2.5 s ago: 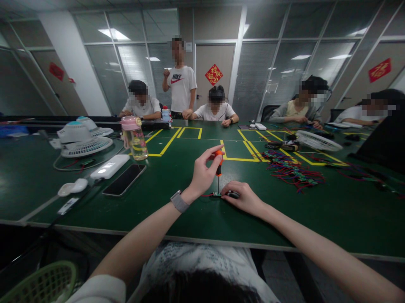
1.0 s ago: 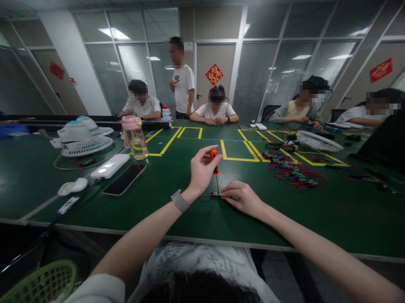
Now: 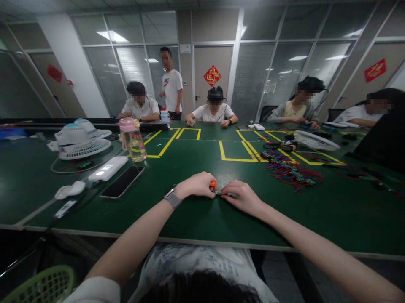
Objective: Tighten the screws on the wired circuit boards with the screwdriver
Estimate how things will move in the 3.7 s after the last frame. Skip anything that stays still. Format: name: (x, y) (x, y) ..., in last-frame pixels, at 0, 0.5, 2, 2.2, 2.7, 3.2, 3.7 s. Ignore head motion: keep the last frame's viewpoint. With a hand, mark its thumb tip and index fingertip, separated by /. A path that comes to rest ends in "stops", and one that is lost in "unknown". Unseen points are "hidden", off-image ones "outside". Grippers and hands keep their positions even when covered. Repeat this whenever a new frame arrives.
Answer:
orange and black screwdriver: (212, 184) (214, 183) (192, 152) (194, 153) stops
small wired circuit board: (218, 193) (219, 191) (234, 193) (281, 197) (308, 200) stops
left hand: (213, 196)/(215, 193) (216, 195)/(216, 192) (201, 147)/(205, 149) (203, 147)/(207, 150) (204, 148)/(208, 151) stops
right hand: (223, 195)/(219, 197) (224, 193)/(220, 195) (242, 193)/(242, 197) (288, 201)/(289, 202) (316, 204)/(315, 202) (316, 207)/(315, 205) (315, 205)/(315, 207)

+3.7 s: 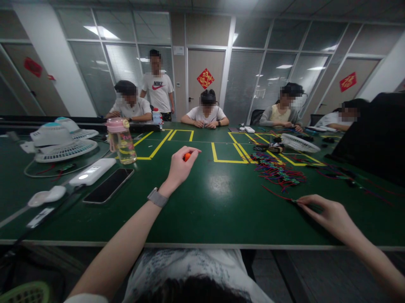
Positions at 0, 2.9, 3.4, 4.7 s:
orange and black screwdriver: (187, 156) (191, 159) (190, 158) (205, 171)
left hand: (196, 151)/(200, 154) (199, 154)/(204, 157) (199, 153)/(204, 156) (211, 158)/(211, 155)

